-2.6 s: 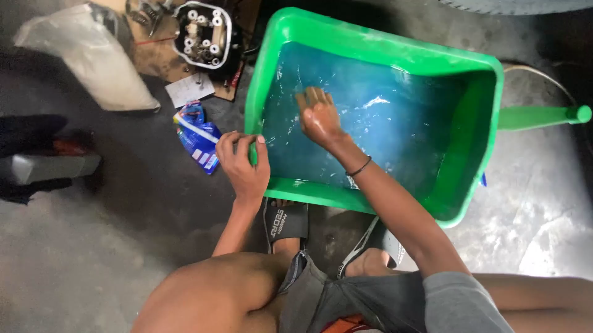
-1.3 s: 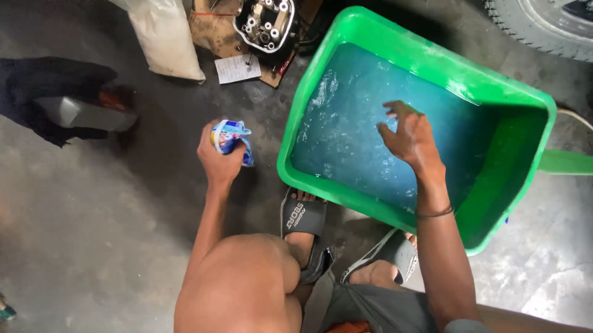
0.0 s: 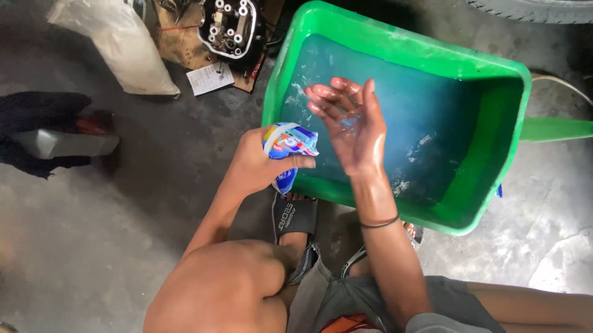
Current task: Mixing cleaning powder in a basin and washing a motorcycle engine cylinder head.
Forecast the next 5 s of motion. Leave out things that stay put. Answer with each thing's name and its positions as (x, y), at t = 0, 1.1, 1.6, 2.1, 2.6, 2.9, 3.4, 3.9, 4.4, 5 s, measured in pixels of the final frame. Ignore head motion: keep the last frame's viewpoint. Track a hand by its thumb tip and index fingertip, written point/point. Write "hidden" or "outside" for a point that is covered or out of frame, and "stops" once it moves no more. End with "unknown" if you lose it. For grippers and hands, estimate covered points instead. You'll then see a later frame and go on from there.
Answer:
blue detergent packet: (288, 150) (293, 137) (292, 138) (290, 140) (284, 141) (222, 116) (221, 108) (227, 106) (221, 112) (221, 112)
left hand: (310, 163)/(296, 146) (312, 129)/(290, 133) (309, 128)/(291, 133) (306, 127)/(290, 137) (293, 131)/(283, 140) (240, 114)/(214, 115) (237, 105)/(216, 105) (251, 105)/(227, 94) (284, 126)/(272, 112) (280, 125)/(273, 115)
right hand: (373, 80)/(333, 80) (340, 101)/(311, 94) (337, 101)/(310, 94) (336, 102)/(310, 96) (315, 98)/(309, 100) (364, 75)/(346, 97) (431, 91)/(419, 120) (407, 143)/(421, 161) (409, 155)/(412, 166) (400, 155)/(399, 157)

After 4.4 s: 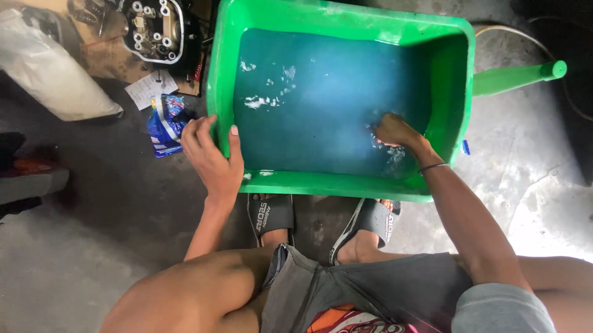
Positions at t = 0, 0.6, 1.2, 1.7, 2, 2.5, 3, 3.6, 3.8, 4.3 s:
left hand: (230, 129)/(213, 117) (225, 129)/(215, 120) (227, 129)/(219, 123) (228, 129)/(222, 125) (228, 129)/(223, 126) (227, 127)/(222, 127) stops
right hand: (373, 132)/(378, 141) (366, 132)/(367, 134) (319, 129)/(337, 136) (332, 139)/(334, 143) (322, 127)/(331, 142) (319, 139)/(322, 143) (306, 137)/(315, 146) (273, 126)/(290, 140) (267, 113)/(283, 130) (265, 118)/(277, 130)

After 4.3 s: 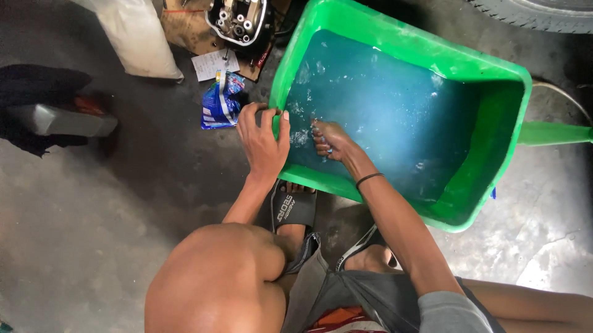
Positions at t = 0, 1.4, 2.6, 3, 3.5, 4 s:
right hand: (311, 117)/(320, 131) (321, 132)/(330, 148) (306, 114)/(305, 125) (311, 128)/(309, 135) (301, 123)/(302, 132) (307, 131)/(306, 140)

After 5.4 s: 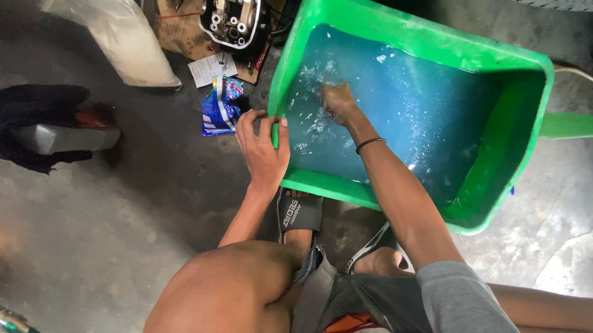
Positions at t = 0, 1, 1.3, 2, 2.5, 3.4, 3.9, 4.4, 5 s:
right hand: (320, 89)/(317, 99) (337, 89)/(334, 92) (353, 78)/(345, 99) (393, 64)/(369, 88) (383, 73)/(376, 88) (378, 79)/(371, 92) (385, 72)/(376, 94) (389, 100)/(387, 101) (421, 111)/(418, 111)

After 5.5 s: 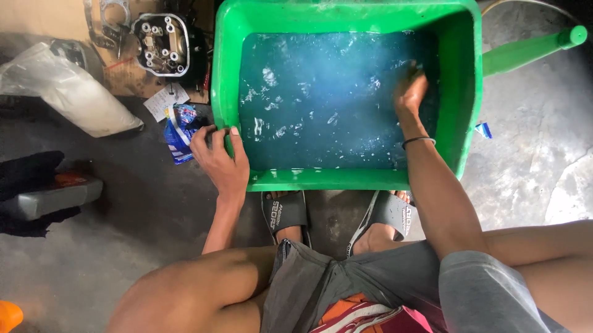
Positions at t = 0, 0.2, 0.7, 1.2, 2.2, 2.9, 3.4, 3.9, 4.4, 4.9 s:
right hand: (412, 69)/(407, 64) (410, 77)/(408, 60) (357, 47)/(354, 48) (271, 64)/(284, 62) (356, 62)/(355, 66) (276, 62)/(273, 65) (253, 121)/(264, 120) (285, 155)/(301, 157) (323, 109)/(333, 79) (371, 75)/(383, 74)

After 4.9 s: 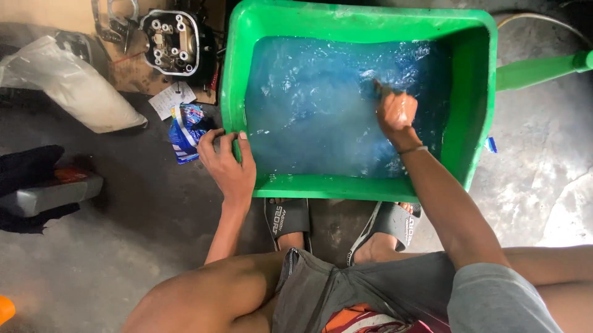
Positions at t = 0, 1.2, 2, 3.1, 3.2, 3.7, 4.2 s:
right hand: (381, 86)/(393, 86) (279, 66)/(289, 59) (281, 103)/(288, 104) (351, 92)/(352, 93) (383, 85)/(385, 86) (425, 99)/(443, 82) (361, 130)/(377, 96)

